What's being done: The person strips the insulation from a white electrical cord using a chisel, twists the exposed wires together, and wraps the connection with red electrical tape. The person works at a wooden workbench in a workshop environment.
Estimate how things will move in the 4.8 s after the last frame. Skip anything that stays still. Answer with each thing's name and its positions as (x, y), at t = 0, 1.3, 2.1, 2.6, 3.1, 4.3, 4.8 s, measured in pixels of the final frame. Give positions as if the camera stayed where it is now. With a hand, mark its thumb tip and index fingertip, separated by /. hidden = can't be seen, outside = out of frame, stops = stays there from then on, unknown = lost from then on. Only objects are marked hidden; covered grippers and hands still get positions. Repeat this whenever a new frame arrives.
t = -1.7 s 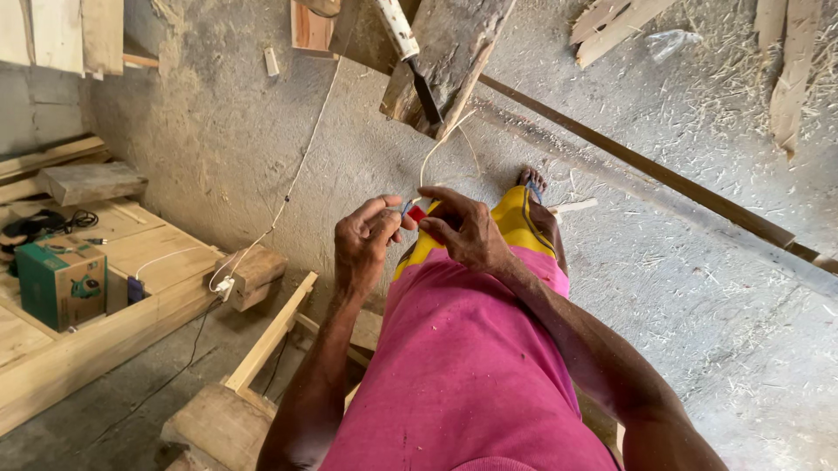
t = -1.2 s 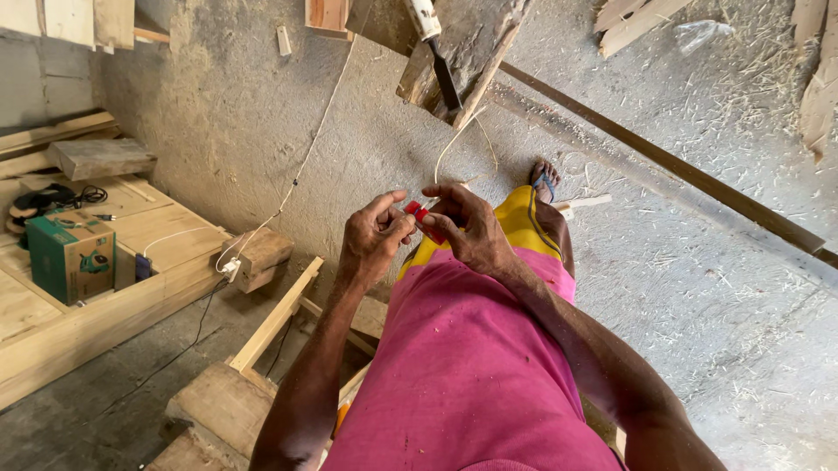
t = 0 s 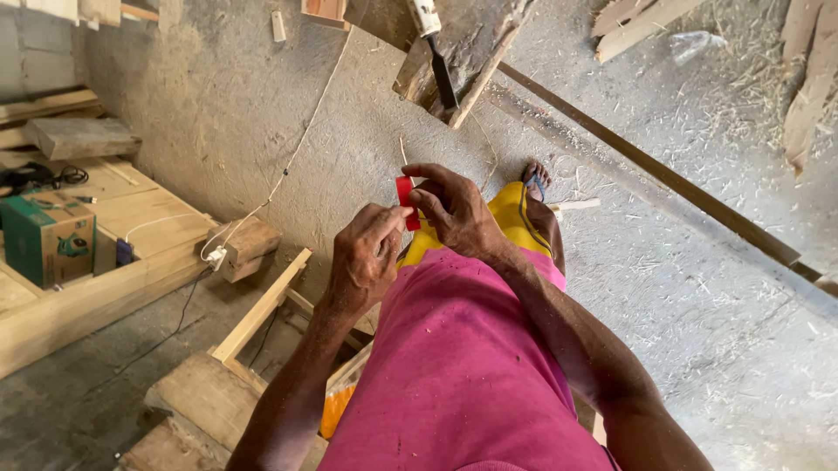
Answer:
red electrical tape roll: (407, 203) (399, 218) (361, 157) (427, 170) (464, 194) (468, 183) (511, 189)
white electrical cord: (403, 154) (385, 177) (467, 165) (486, 149) (407, 155) (501, 141) (552, 144)
left hand: (397, 223)/(405, 205) (387, 214)/(377, 209) (340, 141)/(332, 147) (414, 158)/(405, 164) (452, 176)/(451, 185) (451, 165)/(456, 175) (499, 170)/(496, 182)
right hand: (415, 189)/(405, 171) (510, 204)/(510, 193) (585, 202)/(582, 201) (631, 196)/(632, 206) (503, 264)/(516, 254) (553, 136)/(557, 141) (610, 119)/(603, 118)

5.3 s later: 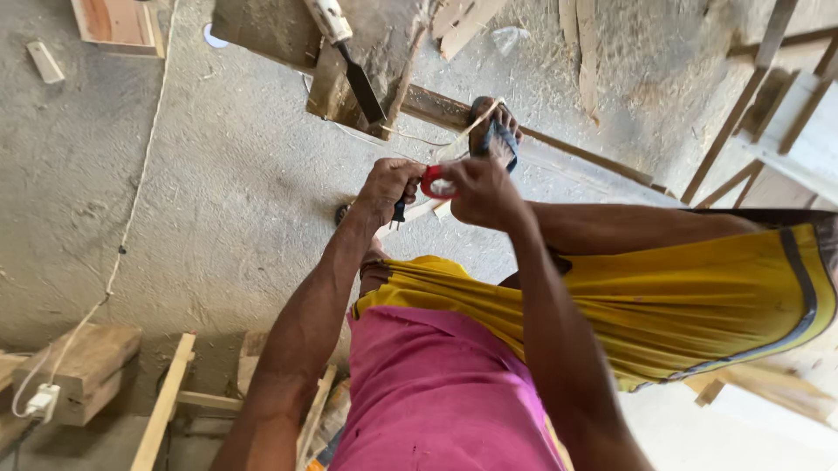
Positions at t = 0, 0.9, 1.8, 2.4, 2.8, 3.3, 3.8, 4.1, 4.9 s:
red electrical tape roll: (437, 182) (405, 168) (410, 183) (433, 156) (417, 183) (412, 183) (444, 177) (413, 177) (422, 191)
white electrical cord: (467, 131) (468, 133) (465, 137) (499, 118) (473, 138) (471, 154) (479, 136) (472, 140) (466, 152)
left hand: (421, 165)/(423, 176) (413, 198)/(409, 192) (410, 181)/(407, 185) (420, 184)/(418, 183) (425, 190)/(419, 174) (418, 183)/(415, 185) (416, 183)/(413, 186) (419, 183)/(417, 176) (418, 179)/(411, 187)
right hand: (450, 168)/(465, 186) (390, 155)/(391, 147) (415, 197)/(423, 189) (427, 149)/(433, 135) (396, 161)/(407, 162) (416, 202)/(425, 193) (437, 171)/(448, 164) (398, 154)/(397, 141) (419, 197)/(431, 189)

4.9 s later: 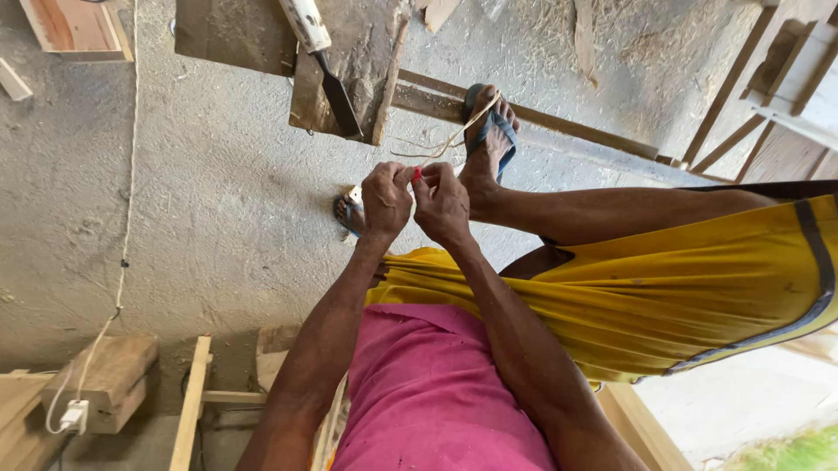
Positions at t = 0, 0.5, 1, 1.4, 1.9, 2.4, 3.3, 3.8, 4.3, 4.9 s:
red electrical tape roll: (415, 175) (417, 163) (423, 170) (427, 175) (417, 182) (422, 182) (390, 179) (402, 176) (417, 172) (392, 165)
white electrical cord: (458, 132) (475, 127) (462, 135) (475, 118) (461, 131) (468, 128) (466, 119) (465, 116) (471, 122) (470, 114)
left hand: (410, 163)/(404, 172) (412, 178)/(411, 179) (428, 186)/(419, 169) (424, 174)/(417, 174) (417, 169)/(415, 174) (416, 174)/(415, 172) (428, 182)/(422, 168) (421, 157)/(418, 166) (417, 173)/(412, 171) (431, 172)/(421, 155)
right hand: (413, 182)/(424, 173) (413, 173)/(417, 169) (372, 188)/(382, 172) (430, 164)/(428, 149) (415, 192)/(427, 179) (424, 186)/(425, 175) (368, 182)/(392, 172) (411, 186)/(419, 175) (414, 180)/(421, 179) (363, 168)/(390, 161)

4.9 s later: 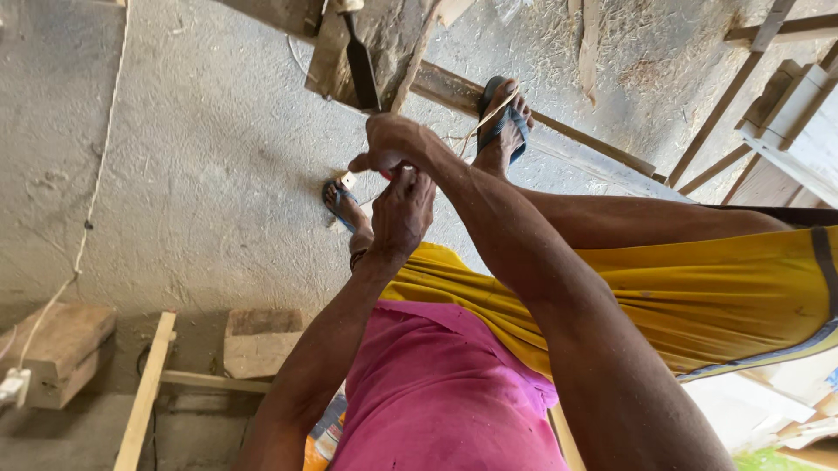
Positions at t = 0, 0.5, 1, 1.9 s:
red electrical tape roll: (388, 171) (406, 180) (428, 189) (405, 172)
left hand: (431, 184)/(422, 166) (426, 180)/(417, 177) (410, 174)/(415, 176) (421, 181)/(405, 167)
right hand: (357, 172)/(386, 167) (430, 163)/(426, 152) (420, 196)/(436, 199) (403, 123)/(407, 140)

